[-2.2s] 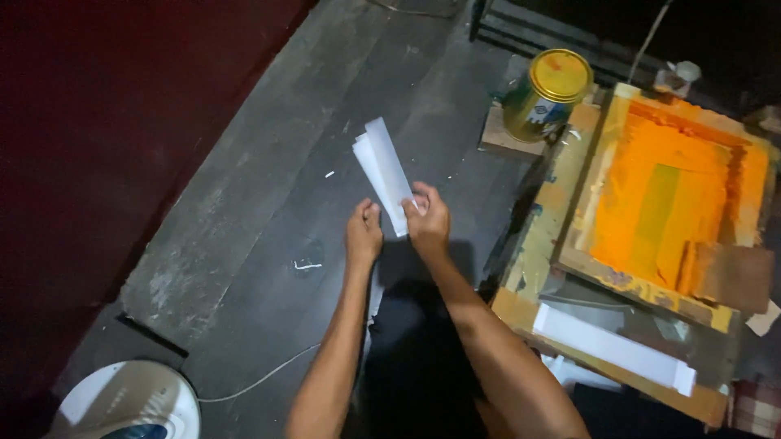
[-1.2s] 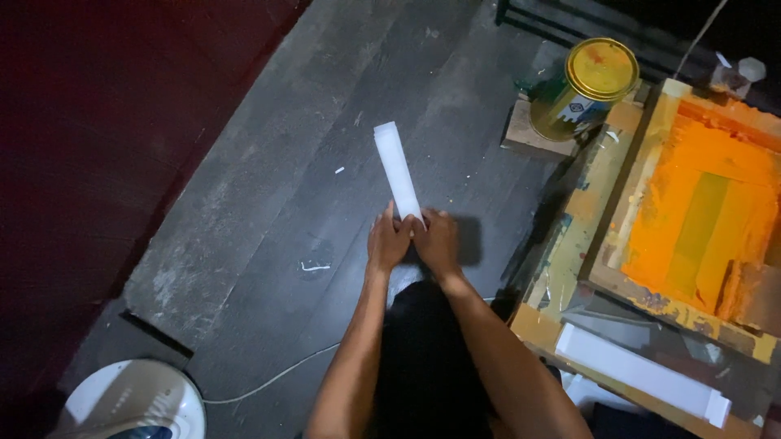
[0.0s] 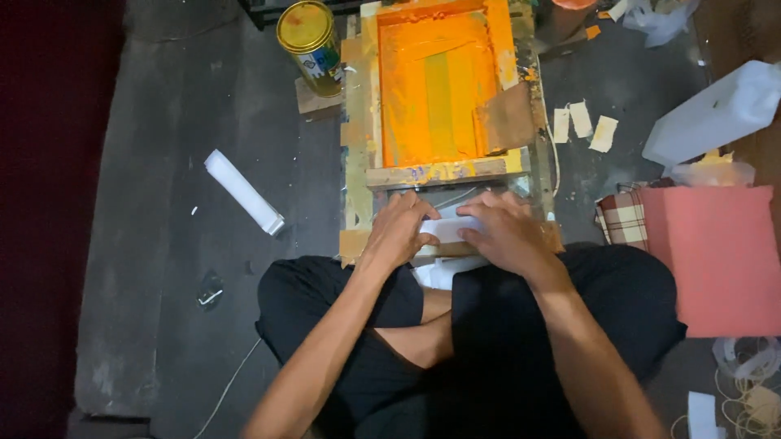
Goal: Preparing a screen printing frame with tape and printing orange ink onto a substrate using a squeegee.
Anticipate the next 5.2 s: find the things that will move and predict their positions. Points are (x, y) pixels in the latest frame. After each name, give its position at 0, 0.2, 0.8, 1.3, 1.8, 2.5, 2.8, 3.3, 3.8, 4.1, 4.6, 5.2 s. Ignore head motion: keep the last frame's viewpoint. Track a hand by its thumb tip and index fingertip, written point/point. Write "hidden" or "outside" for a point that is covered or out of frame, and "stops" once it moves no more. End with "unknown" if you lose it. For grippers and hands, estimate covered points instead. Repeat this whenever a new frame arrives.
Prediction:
single white strip: (447, 229) (449, 229) (439, 217) (476, 195) (470, 187) (457, 152) (454, 143) (453, 133) (450, 131) stops
wooden screen printing frame with orange ink: (442, 93) (442, 93) (442, 93) (442, 93) (453, 57) (457, 41) (457, 42) (458, 39) stops
left hand: (435, 242)/(433, 221) (429, 227)/(429, 228) (406, 210)/(407, 216) (409, 186)/(387, 146) (403, 135)/(370, 88) (396, 101)/(343, 54) (398, 102)/(344, 55) (398, 102)/(347, 57) (395, 98)/(343, 53) (393, 101)/(339, 67) (392, 91)/(342, 64) (391, 92)/(343, 66)
right hand: (463, 232)/(456, 216) (464, 230)/(462, 221) (479, 210)/(475, 206) (527, 207)/(519, 194) (518, 202)/(505, 192) (457, 216)/(459, 187) (446, 202)/(453, 170) (441, 192)/(451, 160) stops

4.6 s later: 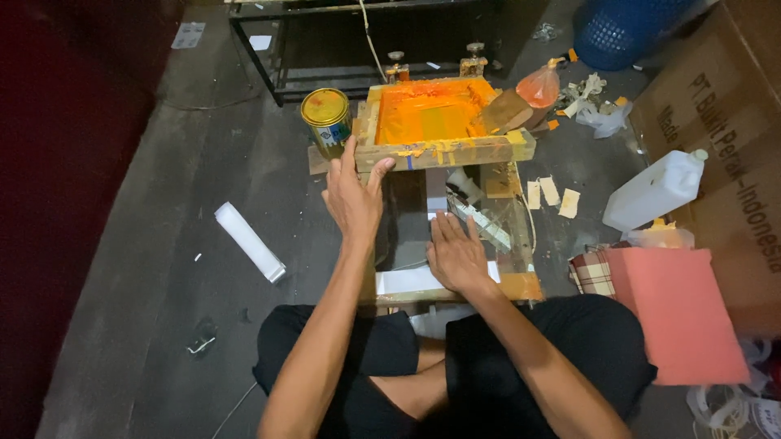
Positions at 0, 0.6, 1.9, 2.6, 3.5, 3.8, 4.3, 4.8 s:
wooden screen printing frame with orange ink: (442, 121) (440, 123) (440, 119) (441, 121) (442, 120) (443, 126) (440, 167) (435, 160)
wooden squeegee: (505, 113) (505, 113) (505, 113) (505, 113) (505, 113) (505, 113) (505, 113) (467, 159)
left hand: (393, 159)/(355, 138) (393, 160)/(355, 140) (395, 157)/(354, 134) (395, 158)/(357, 137) (395, 159)/(356, 138) (397, 168)/(359, 146) (407, 239)/(375, 219) (422, 196)/(399, 163)
right hand: (429, 245)/(435, 221) (430, 240)/(435, 216) (433, 240)/(436, 212) (433, 239)/(437, 213) (435, 238)/(438, 214) (440, 249)/(441, 223) (456, 247)/(448, 231) (463, 194)/(478, 176)

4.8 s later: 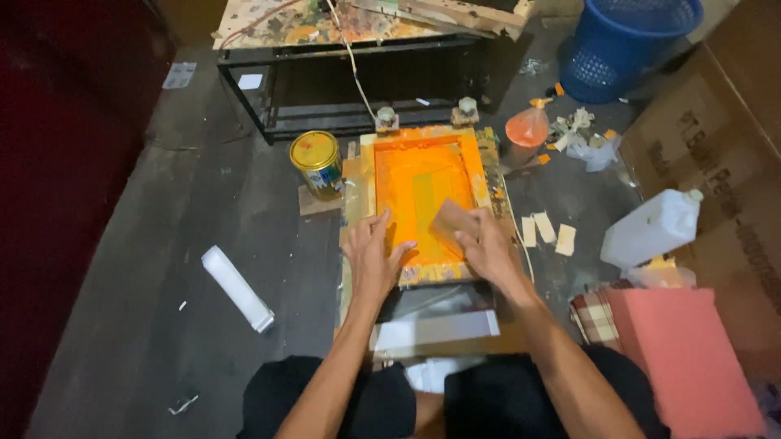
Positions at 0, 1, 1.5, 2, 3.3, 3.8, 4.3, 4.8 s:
wooden squeegee: (455, 224) (427, 239) (420, 175) (420, 235) (422, 261) (417, 186) (416, 220) (420, 247)
left hand: (415, 243)/(390, 210) (409, 259)/(422, 250) (401, 190)/(416, 183) (412, 249)/(419, 238) (405, 266)/(419, 257) (400, 196)/(415, 186) (401, 229)/(416, 223) (400, 252)/(417, 241)
right hand: (457, 237)/(471, 218) (448, 251)/(450, 254) (436, 187)/(431, 187) (437, 244)/(433, 243) (441, 265)/(441, 266) (438, 193)/(424, 190) (439, 226)/(429, 224) (439, 254)/(431, 248)

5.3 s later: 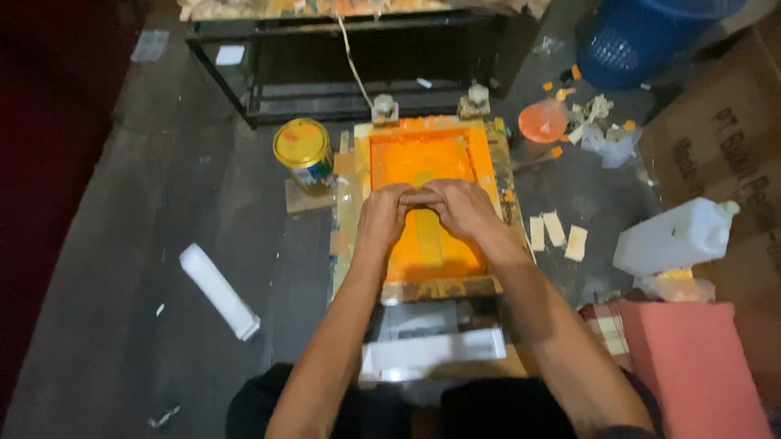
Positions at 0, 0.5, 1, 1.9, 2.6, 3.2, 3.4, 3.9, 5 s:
wooden squeegee: (421, 198) (426, 295) (418, 212) (424, 280) (420, 253) (420, 229) (416, 211) (423, 287) (425, 278)
left hand: (401, 203)/(416, 197) (402, 298)/(418, 287) (395, 220)/(410, 206) (401, 288)/(421, 278) (400, 258)/(415, 250) (398, 234)/(416, 221) (397, 217)/(410, 201) (401, 292)/(416, 284) (403, 286)/(416, 280)
right hand: (440, 200)/(427, 195) (443, 303)/(442, 303) (435, 216)/(425, 213) (442, 289)/(445, 290) (440, 255)/(433, 259) (437, 231)/(429, 231) (434, 211)/(423, 212) (444, 297)/(441, 296) (445, 286)/(435, 279)

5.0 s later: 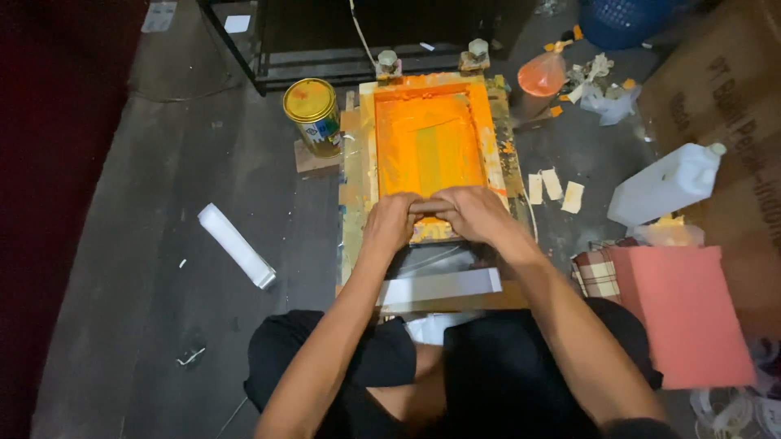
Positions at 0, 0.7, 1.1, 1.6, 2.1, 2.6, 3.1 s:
wooden squeegee: (430, 207) (422, 157) (424, 194) (428, 211) (420, 159) (431, 231) (423, 165)
left hand: (409, 216)/(421, 211) (403, 164)/(418, 158) (405, 201)/(420, 193) (407, 219)/(421, 212) (401, 165)/(415, 162) (407, 237)/(419, 233) (402, 173)/(416, 167)
right hand: (447, 212)/(438, 207) (443, 160)/(428, 152) (444, 195)/(431, 193) (444, 218)/(438, 217) (440, 164)/(425, 156) (445, 239)/(437, 236) (441, 170)/(428, 164)

